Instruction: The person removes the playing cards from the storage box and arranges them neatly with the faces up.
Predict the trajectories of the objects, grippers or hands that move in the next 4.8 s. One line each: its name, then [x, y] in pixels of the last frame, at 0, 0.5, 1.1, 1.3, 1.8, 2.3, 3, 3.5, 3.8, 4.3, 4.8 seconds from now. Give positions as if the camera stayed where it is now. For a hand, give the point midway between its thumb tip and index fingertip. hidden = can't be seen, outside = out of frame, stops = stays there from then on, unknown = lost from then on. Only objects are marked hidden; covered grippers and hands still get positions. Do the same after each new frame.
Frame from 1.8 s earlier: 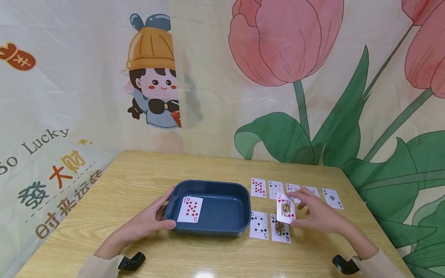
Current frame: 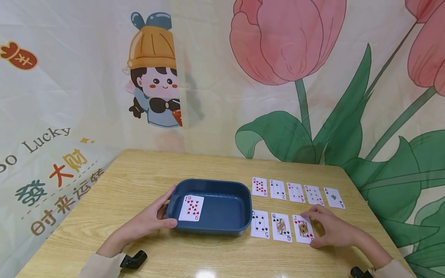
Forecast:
right hand: [289, 227] [288, 228] [288, 227] [288, 227] [288, 227] [287, 217] [237, 191] [198, 196] [187, 202] [184, 207] [185, 207]

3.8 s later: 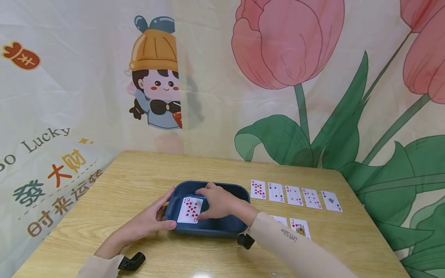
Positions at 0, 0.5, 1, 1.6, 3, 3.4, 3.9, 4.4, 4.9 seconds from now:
nine of hearts card: [191, 210] [190, 210] [190, 210] [197, 208] [278, 202] [301, 212] [317, 224] [321, 230] [322, 232]
right hand: [186, 204] [184, 209] [184, 208] [189, 206] [267, 201] [288, 211] [304, 221] [308, 229] [308, 231]

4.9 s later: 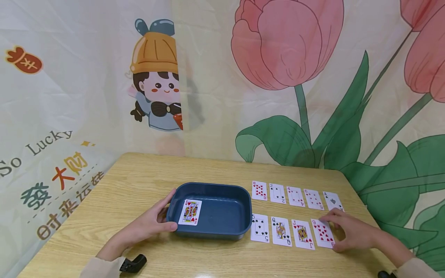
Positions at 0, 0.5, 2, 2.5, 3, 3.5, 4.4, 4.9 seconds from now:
right hand: [309, 232] [311, 234] [310, 235] [310, 234] [281, 206] [212, 199] [181, 210] [182, 210]

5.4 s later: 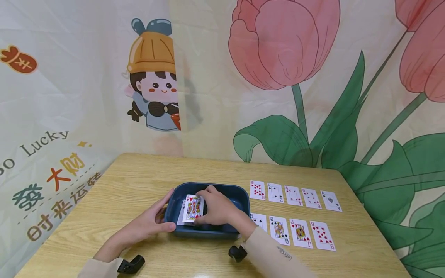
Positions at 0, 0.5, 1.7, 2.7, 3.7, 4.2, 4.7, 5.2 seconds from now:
king of hearts card: [194, 208] [234, 199] [340, 232] [345, 238] stops
right hand: [185, 206] [223, 197] [325, 228] [329, 235] [329, 236] [329, 236] [319, 218] [262, 196]

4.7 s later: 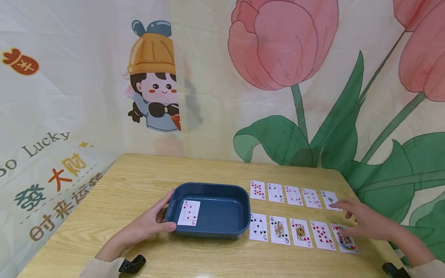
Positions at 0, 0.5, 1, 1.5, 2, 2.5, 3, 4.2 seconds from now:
three of diamonds card: [188, 213] [188, 213] [188, 213] [188, 213] [188, 212] [187, 214] [203, 202] [322, 213]
right hand: [319, 218] [262, 195] [212, 194] [186, 206] [180, 209] [179, 211] [193, 201] [306, 210]

